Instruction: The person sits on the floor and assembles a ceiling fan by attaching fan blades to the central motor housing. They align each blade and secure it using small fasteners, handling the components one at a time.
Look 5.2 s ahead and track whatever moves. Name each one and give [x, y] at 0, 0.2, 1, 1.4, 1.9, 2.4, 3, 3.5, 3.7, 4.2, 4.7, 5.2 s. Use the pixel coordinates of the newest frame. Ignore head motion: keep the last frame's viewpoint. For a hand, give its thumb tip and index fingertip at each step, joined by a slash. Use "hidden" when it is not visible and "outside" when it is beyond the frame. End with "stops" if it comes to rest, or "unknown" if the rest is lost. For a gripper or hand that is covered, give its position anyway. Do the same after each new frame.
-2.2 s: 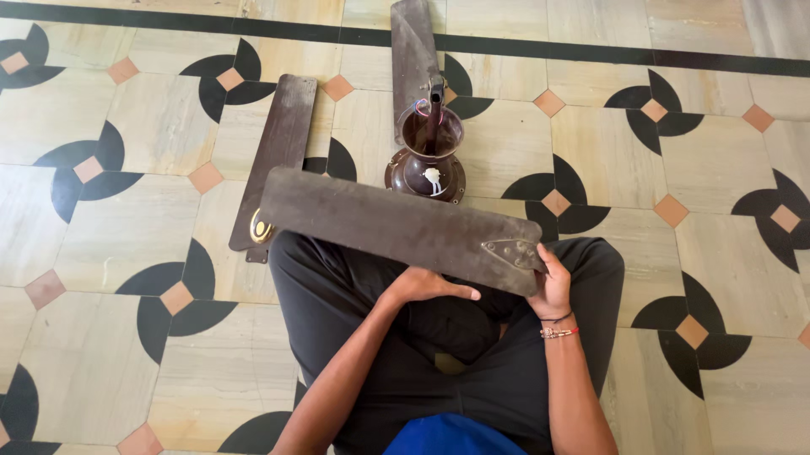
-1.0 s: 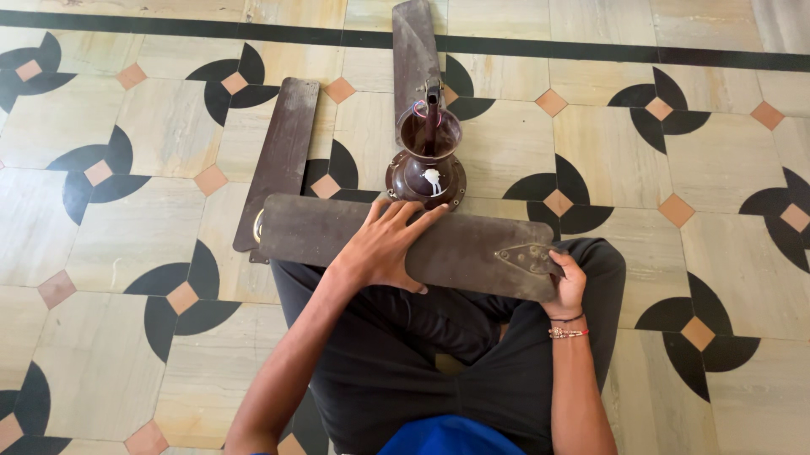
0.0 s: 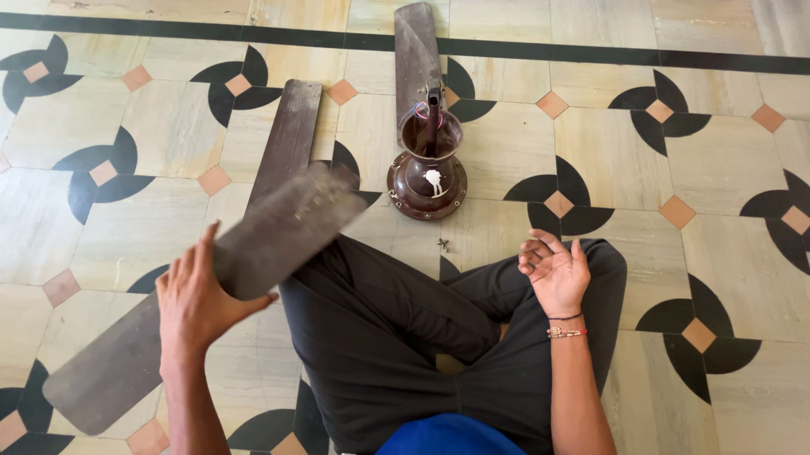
brown fan blade with triangular bracket: [209, 297] [221, 252] [251, 169] [238, 164] [174, 197] [197, 215] [216, 223] [223, 225] [224, 224] [224, 224] [215, 220] [176, 165]
left hand: [273, 304]/[207, 223] [268, 261]/[187, 208] [282, 166]/[225, 151] [258, 180]/[210, 137] [212, 229]/[220, 149] [218, 256]/[236, 178] [225, 262]/[241, 188] [226, 262]/[233, 196] [224, 256]/[198, 228] [232, 244]/[231, 251] [228, 233]/[226, 238] [176, 193]/[171, 185]
right hand: [579, 240]/[533, 233] [580, 239]/[535, 232] [576, 236]/[539, 232] [560, 236]/[529, 232] [542, 236]/[520, 233] [537, 240]/[518, 236] stops

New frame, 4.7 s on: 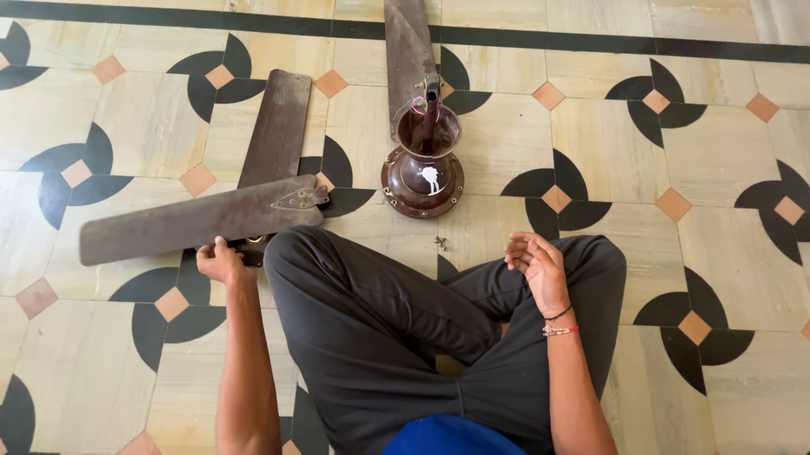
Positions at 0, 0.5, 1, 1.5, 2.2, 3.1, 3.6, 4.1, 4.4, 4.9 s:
brown fan blade with triangular bracket: [202, 221] [160, 165] [242, 168] [262, 170] stops
left hand: [217, 234]/[214, 239] [160, 194]/[155, 185] [209, 173]/[206, 161] [243, 169]/[228, 158] [272, 154]/[238, 129] [439, 182]/[426, 156] [434, 174]/[422, 154] [435, 178]/[422, 153] [432, 183]/[419, 150] [387, 169]/[380, 154]
right hand: [533, 241]/[513, 237] [533, 242]/[513, 238] [530, 243]/[511, 238] [525, 244]/[507, 239] [525, 245]/[507, 241] [519, 251]/[505, 247] [514, 252]/[502, 248] [508, 252]/[497, 249] [505, 253]/[495, 250] [490, 242]/[481, 243]

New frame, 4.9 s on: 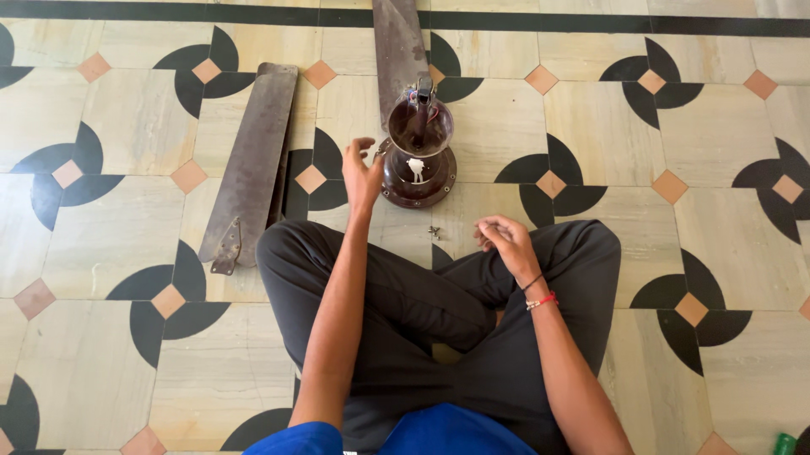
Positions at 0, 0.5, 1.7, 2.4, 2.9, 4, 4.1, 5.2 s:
left hand: [380, 155]/[371, 139] [382, 162]/[382, 169] [421, 235]/[429, 232] [407, 236]/[412, 231] [449, 202]/[449, 186] [455, 200]/[455, 201] [454, 200]/[454, 202] [439, 209]/[433, 206]
right hand: [485, 226]/[477, 227] [463, 183]/[463, 183] [456, 180]/[458, 175] [455, 179]/[456, 172] [469, 198]/[467, 191] [463, 206]/[460, 197] [463, 207]/[460, 197] [457, 214]/[454, 198]

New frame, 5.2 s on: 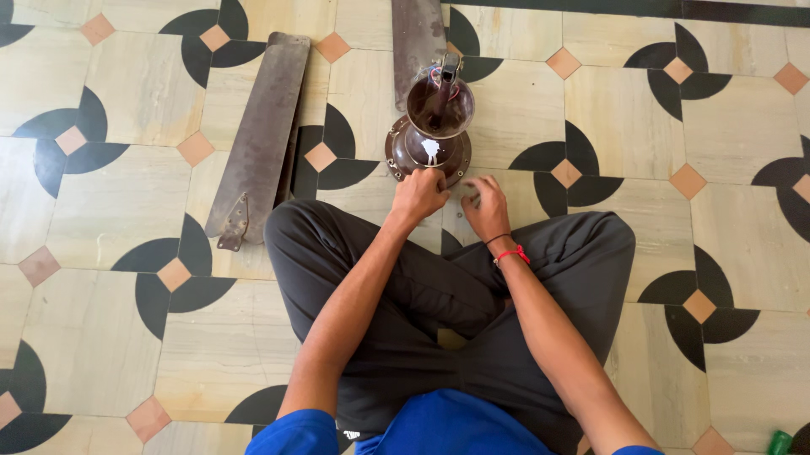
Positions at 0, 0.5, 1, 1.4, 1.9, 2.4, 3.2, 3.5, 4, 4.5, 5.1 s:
right hand: [466, 199]/[464, 183] [461, 195]/[459, 171] [464, 193]/[462, 173] [469, 192]/[467, 183] [460, 201]/[459, 196] [459, 205]/[458, 196] [473, 209]/[474, 203] [476, 211]/[473, 207] [476, 214]/[471, 209] [474, 214]/[469, 209] [469, 216]/[469, 212]

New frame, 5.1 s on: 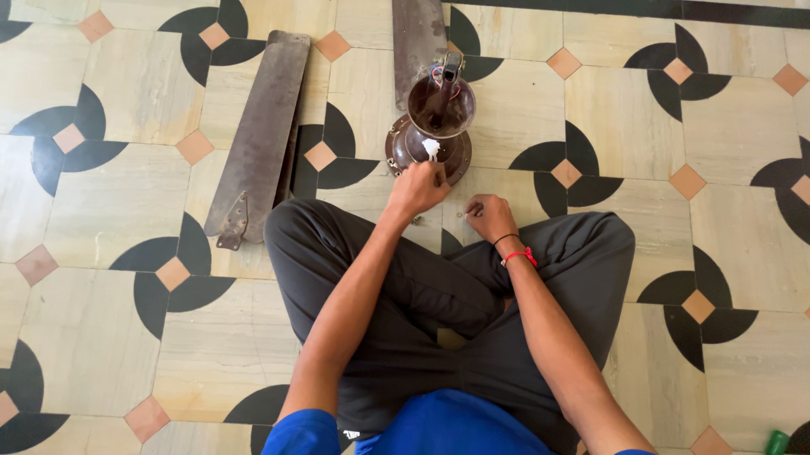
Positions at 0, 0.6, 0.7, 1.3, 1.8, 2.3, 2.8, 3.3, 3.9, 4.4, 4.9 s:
left hand: [443, 184]/[440, 181] [395, 170]/[382, 167] [396, 171]/[384, 168] [391, 171]/[383, 168] [431, 194]/[426, 190] [459, 202]/[455, 198] [454, 206]/[446, 201] [459, 204]/[459, 193] [461, 202]/[456, 199] [458, 196]/[456, 197] [456, 195]/[454, 194]
right hand: [468, 214]/[468, 210] [467, 211]/[468, 209] [466, 210]/[468, 209] [466, 209]/[469, 209] [464, 201]/[466, 200] [466, 205]/[459, 201] [465, 202]/[462, 201] [466, 199]/[464, 206] [471, 196]/[466, 211] [465, 202]/[464, 201] [473, 198]/[471, 201]

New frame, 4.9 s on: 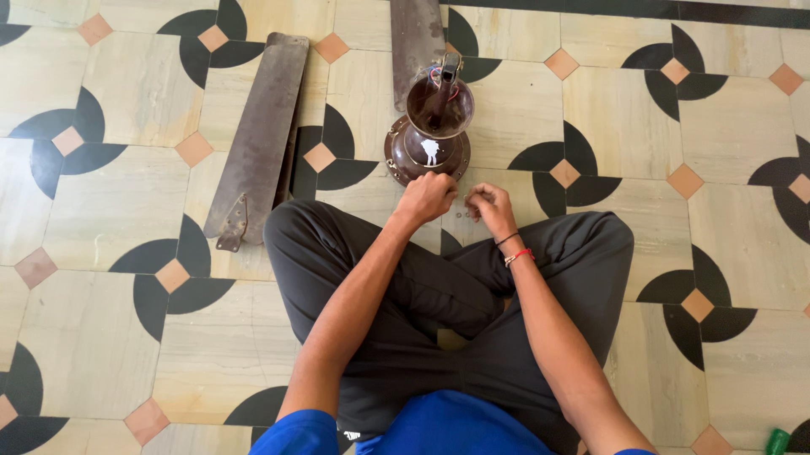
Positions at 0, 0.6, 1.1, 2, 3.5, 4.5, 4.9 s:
left hand: [454, 194]/[452, 193] [456, 196]/[447, 194] [455, 196]/[447, 193] [437, 191]/[434, 187] [389, 166]/[388, 163] [450, 197]/[447, 205] [456, 201]/[451, 192]
right hand: [471, 197]/[468, 200] [478, 197]/[477, 193] [464, 213]/[465, 206] [467, 208]/[464, 204] [460, 208]/[459, 205] [457, 205]/[455, 201] [462, 199]/[460, 197]

